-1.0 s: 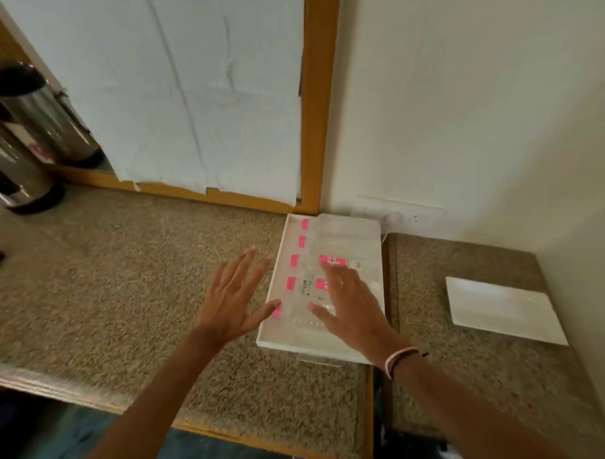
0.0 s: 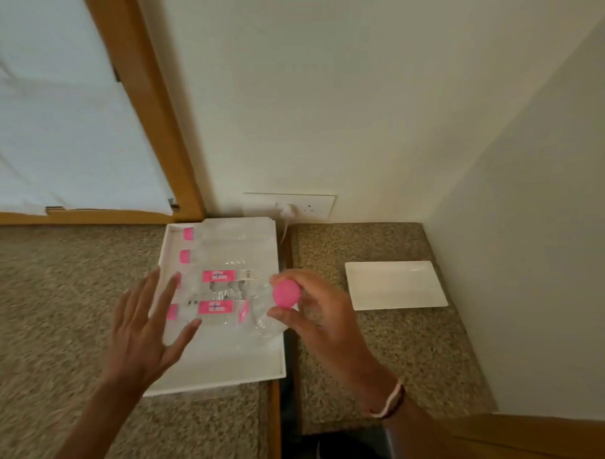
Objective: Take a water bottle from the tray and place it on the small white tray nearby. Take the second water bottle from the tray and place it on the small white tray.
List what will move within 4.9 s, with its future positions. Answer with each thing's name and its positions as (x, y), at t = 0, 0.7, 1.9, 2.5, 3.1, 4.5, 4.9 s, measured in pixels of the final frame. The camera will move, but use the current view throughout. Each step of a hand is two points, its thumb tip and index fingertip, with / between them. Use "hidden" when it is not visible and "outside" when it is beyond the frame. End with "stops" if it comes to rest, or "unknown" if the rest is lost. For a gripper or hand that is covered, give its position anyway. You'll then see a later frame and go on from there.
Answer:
clear water bottle with pink cap: (268, 307) (385, 257) (382, 264) stops
clear water bottle with pink cap: (216, 309) (216, 309) (223, 308) (183, 282) (262, 266) (409, 258) (414, 259)
left hand: (197, 317)/(176, 280) (359, 319)/(332, 284) (145, 337)/(128, 302) (139, 346)/(135, 316) (193, 314)/(167, 284) (368, 314)/(341, 278) (357, 306)/(326, 257)
right hand: (270, 303)/(275, 276) (388, 255)/(390, 239) (161, 323)/(163, 306) (180, 299)/(176, 267) (259, 263)/(256, 236) (411, 254)/(411, 241) (417, 213)/(424, 205)

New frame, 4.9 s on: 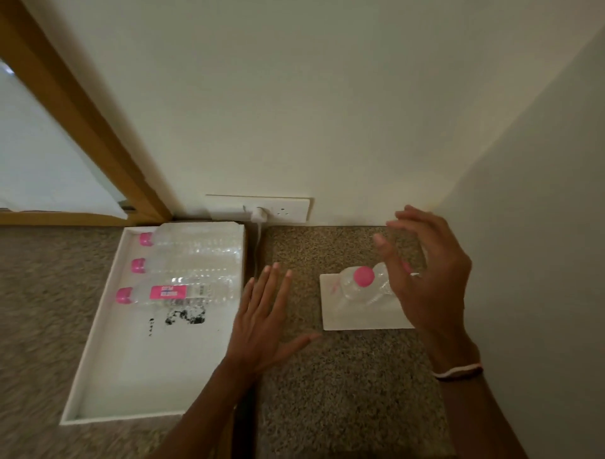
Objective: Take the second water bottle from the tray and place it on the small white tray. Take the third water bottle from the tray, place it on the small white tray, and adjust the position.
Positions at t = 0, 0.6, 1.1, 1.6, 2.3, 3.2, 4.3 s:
clear water bottle with pink cap: (175, 292) (194, 287) (160, 275) (215, 272) (451, 256) (421, 292) (421, 292)
left hand: (317, 334)/(288, 273) (82, 355)/(63, 308) (85, 356)/(85, 319) (115, 333)/(90, 284) (336, 326)/(307, 275) (352, 318)/(333, 277) (361, 317)/(347, 272)
right hand: (382, 236)/(392, 226) (120, 321)/(120, 294) (110, 304)/(112, 275) (197, 276)/(219, 232) (471, 252)/(484, 228) (410, 327)/(424, 270) (398, 325)/(402, 276)

